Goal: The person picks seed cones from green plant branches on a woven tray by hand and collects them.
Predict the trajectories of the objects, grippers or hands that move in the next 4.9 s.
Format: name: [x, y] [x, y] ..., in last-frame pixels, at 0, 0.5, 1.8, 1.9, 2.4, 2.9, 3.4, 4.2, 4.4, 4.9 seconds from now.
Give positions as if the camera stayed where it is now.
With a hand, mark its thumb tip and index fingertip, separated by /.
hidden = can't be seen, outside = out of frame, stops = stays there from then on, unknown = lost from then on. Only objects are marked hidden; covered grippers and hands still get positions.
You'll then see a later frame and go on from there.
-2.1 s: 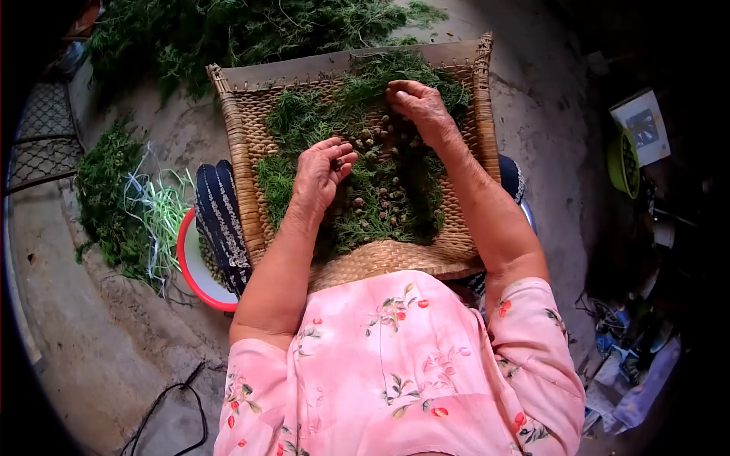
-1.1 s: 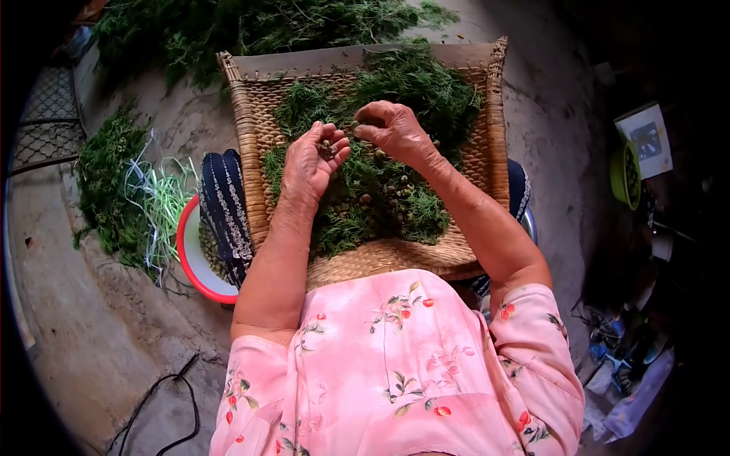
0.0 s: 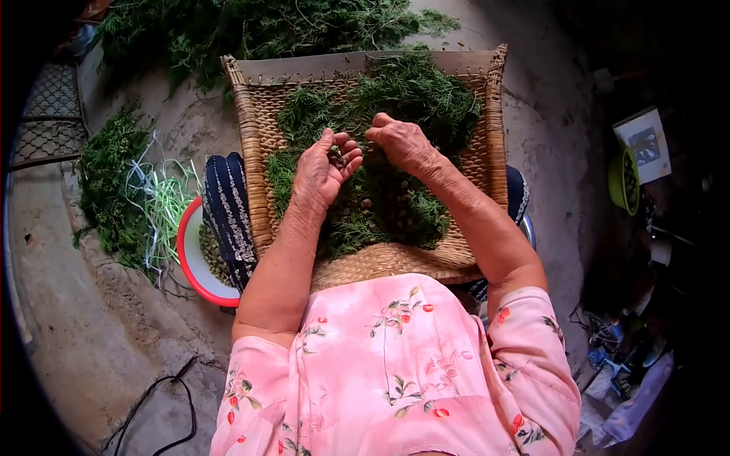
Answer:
handful of green seed cones: [336, 156] [345, 156] [344, 158] [342, 156] [347, 163] [353, 164] [339, 156] [355, 164] [350, 166] [355, 162]
left hand: [326, 128]/[343, 137] [335, 127]/[356, 137] [329, 126]/[351, 136] [326, 126]/[349, 134] [329, 126]/[357, 138] [337, 127]/[364, 140] [326, 125]/[345, 133] [344, 129]/[363, 139] stops
right hand: [385, 143]/[374, 140] [371, 130]/[364, 116] [379, 157]/[379, 146] [378, 161]/[378, 152] [391, 128]/[387, 122] [387, 137]/[381, 131] [411, 128]/[407, 122] [369, 152]/[364, 135] [394, 150]/[390, 143] [371, 156]/[371, 144]

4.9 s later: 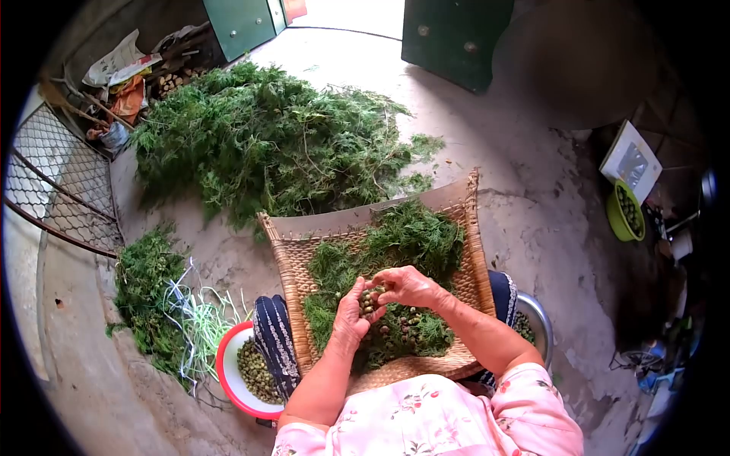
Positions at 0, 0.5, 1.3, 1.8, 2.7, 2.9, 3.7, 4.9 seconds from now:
right hand: [381, 294]/[380, 285] [395, 292]/[389, 278] [394, 270]/[395, 268] [423, 284]/[421, 283] [430, 277]/[427, 273] [419, 264]/[418, 257] [383, 281]/[383, 276] [382, 284]/[377, 280]

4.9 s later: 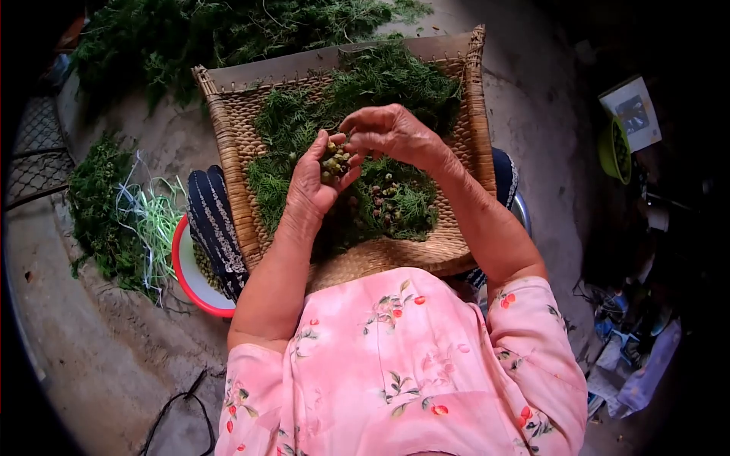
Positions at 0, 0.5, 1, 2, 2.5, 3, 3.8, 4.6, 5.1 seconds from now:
handful of green seed cones: [334, 162] [326, 161] [331, 162] [319, 158] [325, 159] [331, 163] hidden [547, 158] hidden
left hand: [322, 130]/[342, 136] [314, 130]/[330, 136] [320, 131]/[337, 138] [304, 129]/[323, 133] [308, 128]/[330, 133] [318, 129]/[336, 137] [370, 134]/[358, 119] [305, 112]/[300, 96] [291, 155]/[281, 141]
right hand: [352, 140]/[344, 133] [389, 169]/[383, 165] [367, 140]/[363, 140] [383, 160]/[375, 154] [366, 141]/[364, 132] [366, 116]/[367, 114] [334, 127]/[317, 126] [560, 128]/[548, 126] [538, 230]/[530, 230]

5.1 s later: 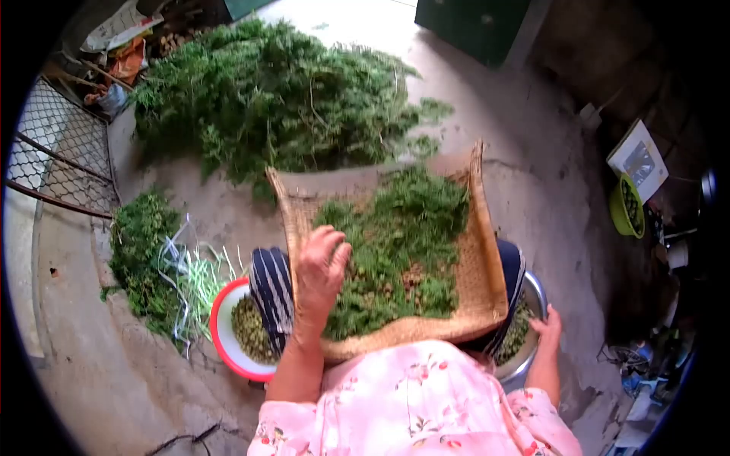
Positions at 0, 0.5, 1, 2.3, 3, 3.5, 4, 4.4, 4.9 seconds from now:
left hand: [347, 247]/[340, 236] [321, 277]/[314, 264] [337, 233]/[333, 223] [339, 236]/[335, 229] [340, 239]/[337, 231] stops
right hand: [549, 303]/[543, 306] [486, 242]/[479, 227] [385, 257]/[377, 246] [399, 270]/[392, 267] [433, 231]/[428, 223] [405, 227]/[390, 223] [392, 223]/[385, 216] [393, 221]/[387, 214] [413, 227]/[408, 219]

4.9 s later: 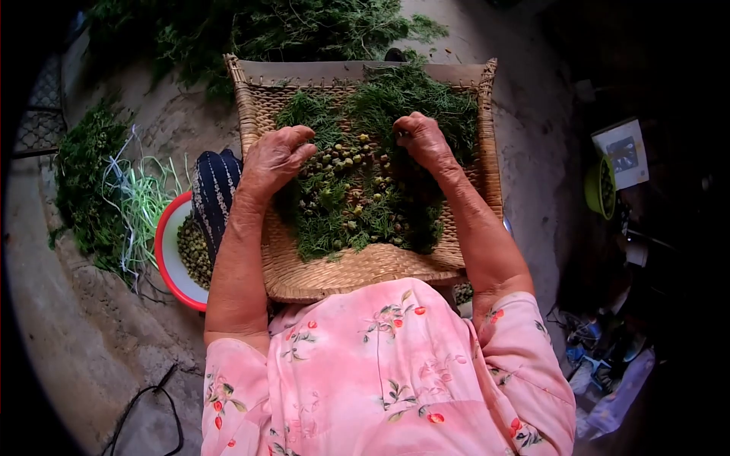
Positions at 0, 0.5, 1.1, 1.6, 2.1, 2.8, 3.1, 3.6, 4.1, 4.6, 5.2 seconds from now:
handful of green seed cones: hidden hidden hidden hidden hidden hidden hidden hidden [323, 184] [315, 166] [328, 175]
left hand: [313, 147]/[310, 134] [313, 145]/[308, 133] [313, 147]/[308, 134] [313, 146]/[307, 134] [314, 147]/[308, 135] [324, 106]/[328, 107] [313, 141]/[322, 145] [325, 153]/[337, 156] [311, 146]/[330, 155] [303, 143]/[316, 152] [317, 150]/[329, 156]
right hand: [401, 139]/[397, 129] [407, 121]/[405, 117] [378, 127]/[374, 123] [383, 119]/[379, 122] [365, 158]/[357, 144] [365, 157]/[360, 150] [367, 151]/[367, 144] [367, 151]/[364, 144] [339, 186]/[329, 168] [396, 122]/[394, 116] [391, 168]/[388, 157]

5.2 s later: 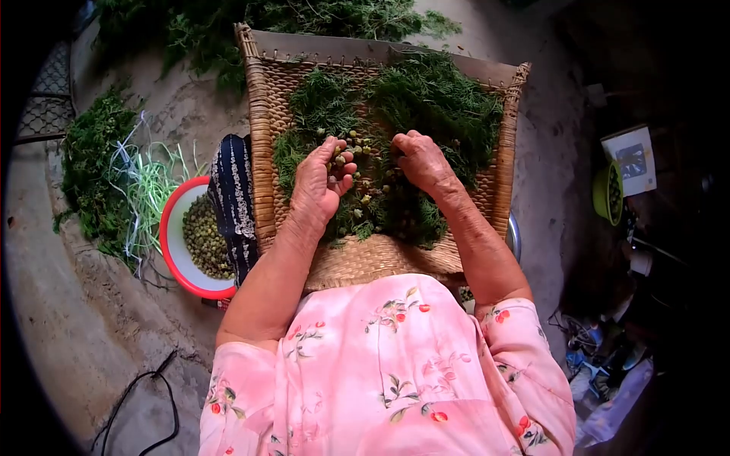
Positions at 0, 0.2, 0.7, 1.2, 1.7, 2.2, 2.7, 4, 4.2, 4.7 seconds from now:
handful of green seed cones: [338, 163] [345, 165] [342, 169] [343, 167] [345, 173] [351, 181] [344, 176] [348, 171] [348, 169] hidden
left hand: [328, 137]/[340, 144] [335, 140]/[350, 147] [336, 140]/[346, 150] [335, 141]/[346, 150] [342, 142]/[350, 152] [356, 153]/[360, 155] [350, 148]/[353, 150] [347, 141]/[357, 147] [346, 141]/[355, 144] unknown
right hand: [401, 160]/[399, 148] [376, 157]/[374, 146] [386, 161]/[383, 152] [386, 152]/[387, 145] [385, 142]/[384, 139] [371, 157]/[369, 150] [445, 124]/[445, 118] [425, 141]/[422, 136] [434, 139]/[434, 133] [413, 152]/[419, 136]

